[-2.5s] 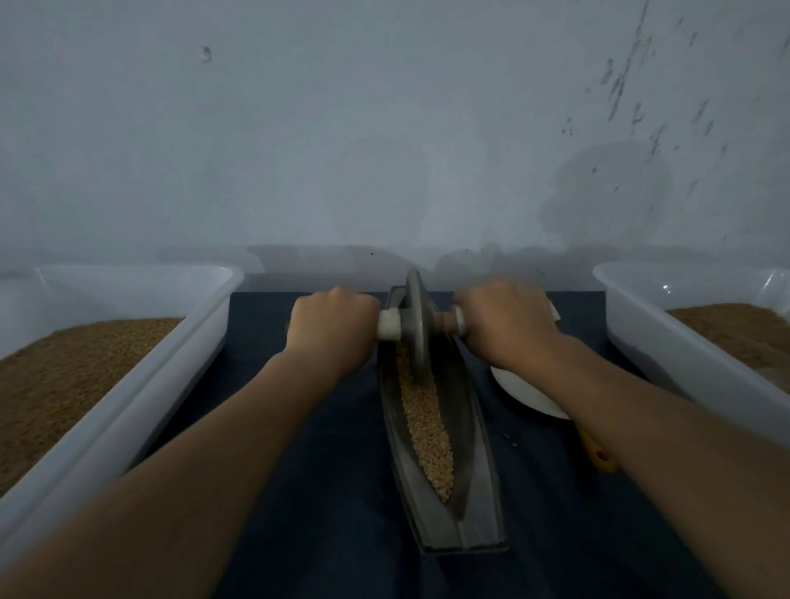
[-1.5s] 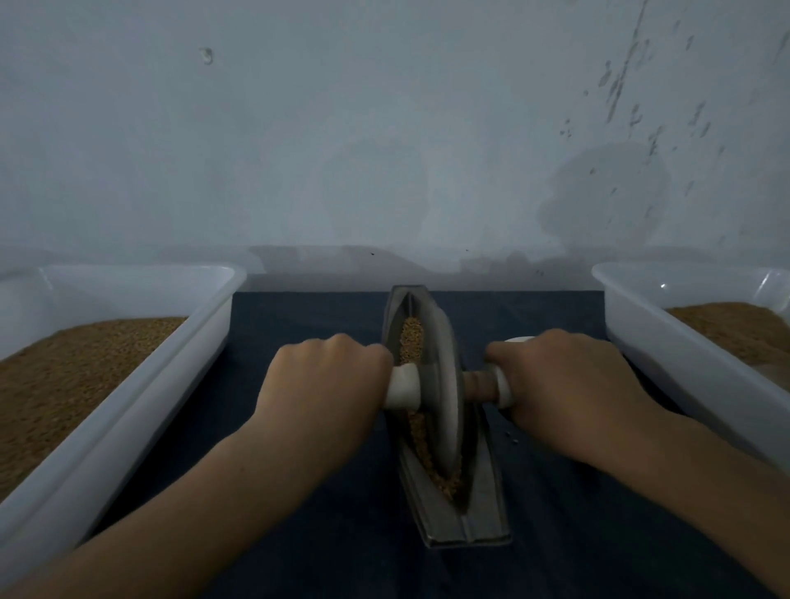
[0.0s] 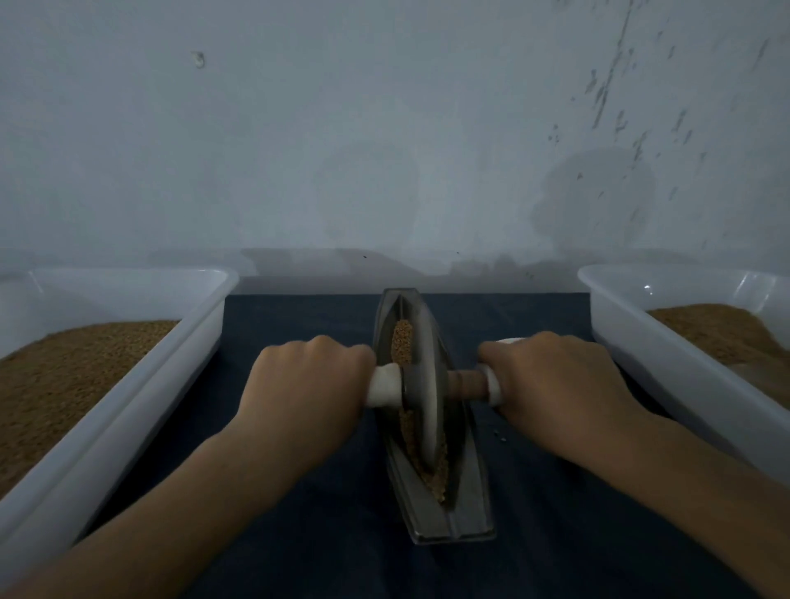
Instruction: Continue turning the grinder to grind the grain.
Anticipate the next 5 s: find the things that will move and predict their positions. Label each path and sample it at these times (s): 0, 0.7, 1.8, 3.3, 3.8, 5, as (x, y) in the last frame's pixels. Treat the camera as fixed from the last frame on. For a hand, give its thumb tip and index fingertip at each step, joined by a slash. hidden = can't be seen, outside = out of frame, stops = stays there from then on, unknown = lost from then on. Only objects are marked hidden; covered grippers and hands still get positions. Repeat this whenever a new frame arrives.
metal grinding wheel with handles: (428, 385) (436, 388) (408, 322) (413, 334) (425, 375) (422, 365)
left hand: (349, 391)/(347, 378) (351, 392)/(351, 379) (352, 326)/(352, 323) (356, 337)/(358, 329) (352, 371)/(347, 364) (348, 376)/(347, 369)
right hand: (498, 391)/(505, 383) (504, 399)/(510, 387) (459, 322)/(460, 324) (452, 337)/(455, 333) (483, 373)/(490, 366) (482, 381)/(485, 368)

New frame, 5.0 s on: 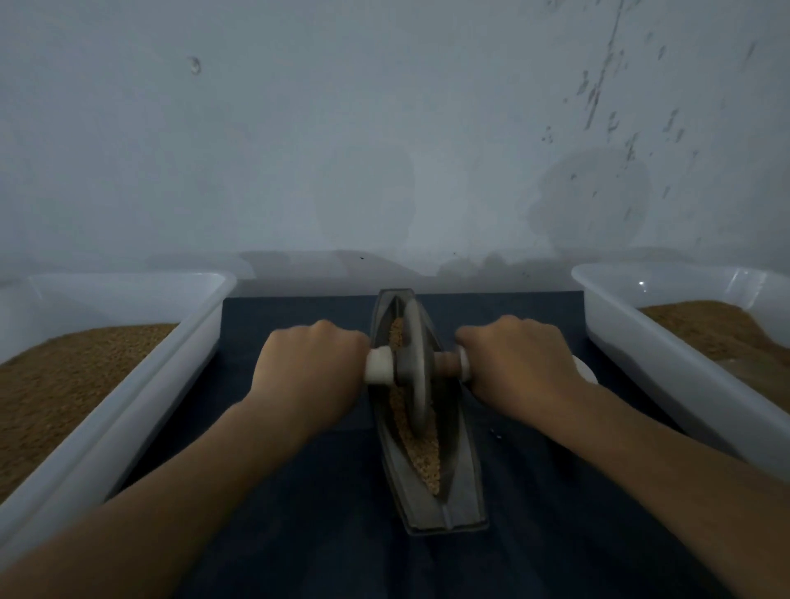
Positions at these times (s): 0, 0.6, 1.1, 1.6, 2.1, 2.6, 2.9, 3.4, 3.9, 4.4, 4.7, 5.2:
metal grinding wheel with handles: (417, 364) (408, 340) (409, 331) (428, 382) (412, 350) (408, 325) (419, 374) (404, 322) (413, 346) (431, 385) (407, 329) (426, 385)
left hand: (345, 376)/(343, 369) (349, 350)/(348, 344) (353, 331)/(353, 326) (349, 382)/(349, 373) (351, 358)/(348, 352) (350, 326)/(352, 322) (347, 380)/(345, 374) (349, 329)/(351, 326) (351, 353)/(351, 345) (345, 389)/(348, 375) (349, 331)/(349, 328) (343, 394)/(342, 376)
right hand: (477, 379)/(479, 366) (458, 347)/(464, 342) (459, 337)/(460, 333) (491, 398)/(498, 386) (459, 353)/(464, 347) (456, 327)/(453, 326) (481, 384)/(483, 372) (450, 327)/(451, 326) (461, 348)/(467, 343) (498, 402)/(498, 387) (457, 330)/(459, 328) (500, 398)/(494, 384)

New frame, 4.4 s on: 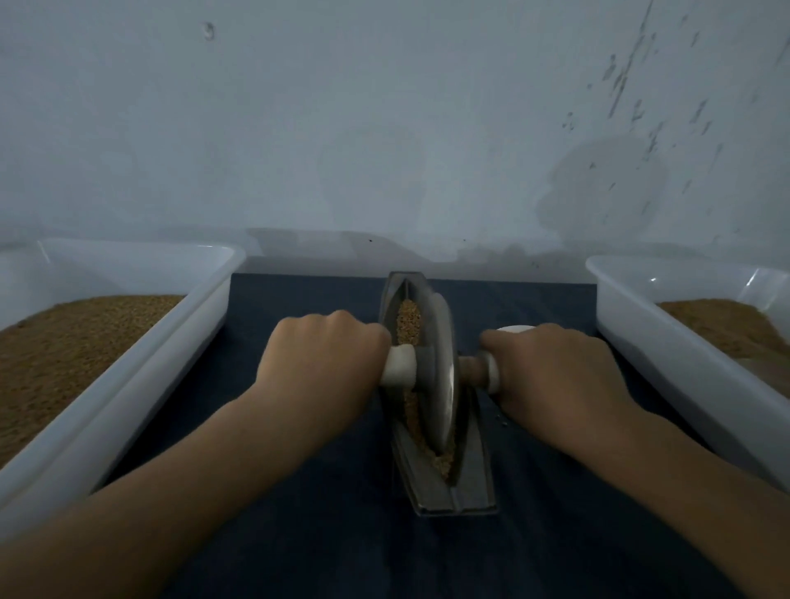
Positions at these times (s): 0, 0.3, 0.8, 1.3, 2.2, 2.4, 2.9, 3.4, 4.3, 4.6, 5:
metal grinding wheel with handles: (439, 368) (417, 312) (435, 369) (431, 356) (438, 370) (425, 322) (438, 374) (426, 337) (438, 369) (418, 309) (436, 371)
left hand: (352, 367)/(357, 354) (358, 311)/(358, 308) (350, 373)/(351, 354) (356, 354)/(356, 350) (347, 377)/(350, 356) (362, 313)/(360, 308) (339, 383)/(350, 355) (360, 340)/(361, 331) (359, 366)/(361, 356) (364, 307)/(366, 299) (358, 367)/(360, 356)
right hand: (506, 389)/(509, 373) (467, 316)/(469, 313) (508, 385)/(504, 370) (490, 368)/(497, 356) (505, 394)/(505, 373) (471, 327)/(475, 324) (515, 401)/(520, 379) (488, 355)/(491, 345) (510, 386)/(515, 375) (469, 312)/(468, 310) (510, 392)/(507, 370)

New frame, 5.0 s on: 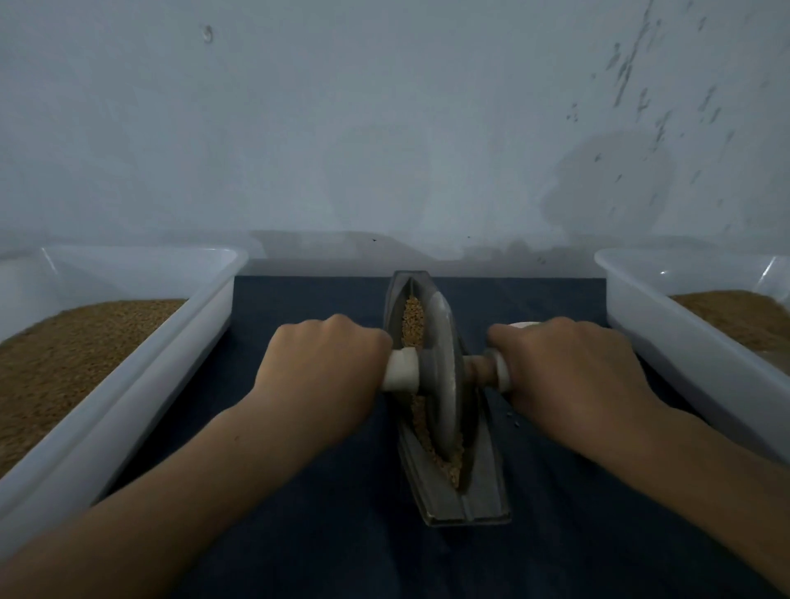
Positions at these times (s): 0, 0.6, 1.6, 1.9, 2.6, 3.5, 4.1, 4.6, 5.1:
metal grinding wheel with handles: (443, 371) (444, 363) (432, 330) (436, 336) (435, 327) (447, 372) (440, 369) (422, 303) (434, 342)
left hand: (363, 368)/(365, 356) (364, 364)/(366, 353) (364, 325)/(366, 316) (368, 333)/(370, 322) (368, 325)/(371, 316) (359, 374)/(360, 357) (356, 381)/(359, 364) (365, 305)/(366, 299) (366, 340)/(367, 332)
right hand: (520, 390)/(516, 367) (517, 380)/(516, 366) (485, 331)/(489, 325) (487, 341)/(500, 337) (487, 339)/(500, 338) (527, 399)/(530, 380) (526, 389)/(528, 376) (480, 309)/(478, 310) (502, 351)/(504, 344)

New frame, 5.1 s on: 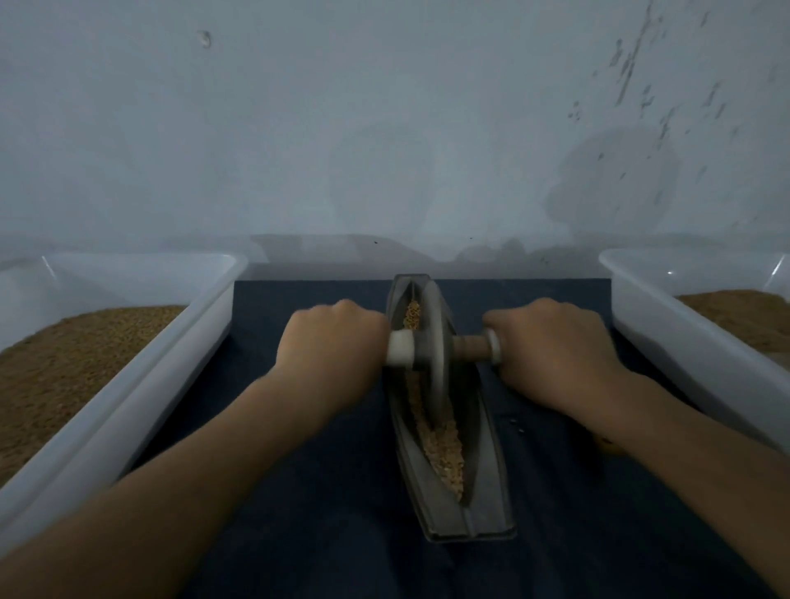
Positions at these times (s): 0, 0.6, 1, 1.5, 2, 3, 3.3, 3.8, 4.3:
metal grinding wheel with handles: (436, 347) (446, 373) (425, 320) (446, 369) (435, 345) (438, 361) (420, 309) (432, 341) (439, 370)
left hand: (366, 345)/(368, 337) (363, 371)/(362, 362) (364, 326)/(368, 315) (364, 371)/(365, 358) (373, 345)/(370, 334) (365, 367)/(363, 356) (365, 321)/(363, 316) (364, 345)/(362, 334) (364, 375)/(361, 363)
right hand: (505, 355)/(507, 349) (532, 391)/(528, 380) (473, 323)/(474, 319) (510, 389)/(514, 369) (489, 362)/(512, 352) (511, 380)/(530, 369) (473, 312)/(486, 313) (491, 350)/(507, 343) (513, 384)/(529, 368)

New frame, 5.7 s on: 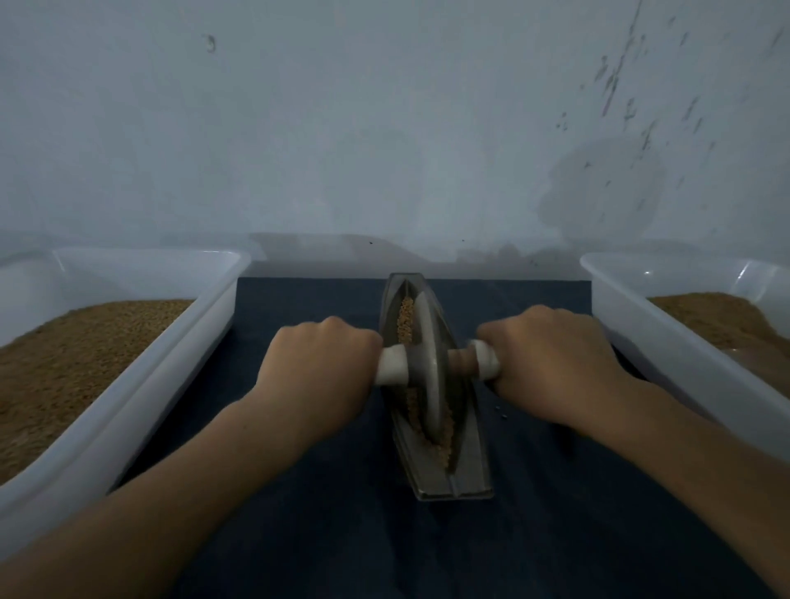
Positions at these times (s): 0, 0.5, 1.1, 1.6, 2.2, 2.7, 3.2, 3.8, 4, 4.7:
metal grinding wheel with handles: (430, 363) (423, 325) (424, 308) (427, 350) (439, 363) (424, 344) (416, 309) (422, 319) (424, 325) (429, 332)
left hand: (356, 369)/(356, 358) (362, 325)/(363, 317) (365, 303)/(367, 299) (361, 345)/(358, 340) (359, 359)/(358, 351) (360, 345)/(358, 341) (362, 313)/(363, 307) (363, 313)/(366, 306) (363, 326)/(365, 318) (364, 327)/(367, 317)
right hand: (498, 372)/(513, 366) (472, 332)/(484, 331) (463, 315)/(471, 315) (492, 359)/(504, 352) (504, 381)/(510, 372) (486, 353)/(498, 346) (469, 315)/(474, 311) (473, 326)/(476, 322) (478, 335)/(485, 331) (479, 339)/(491, 338)

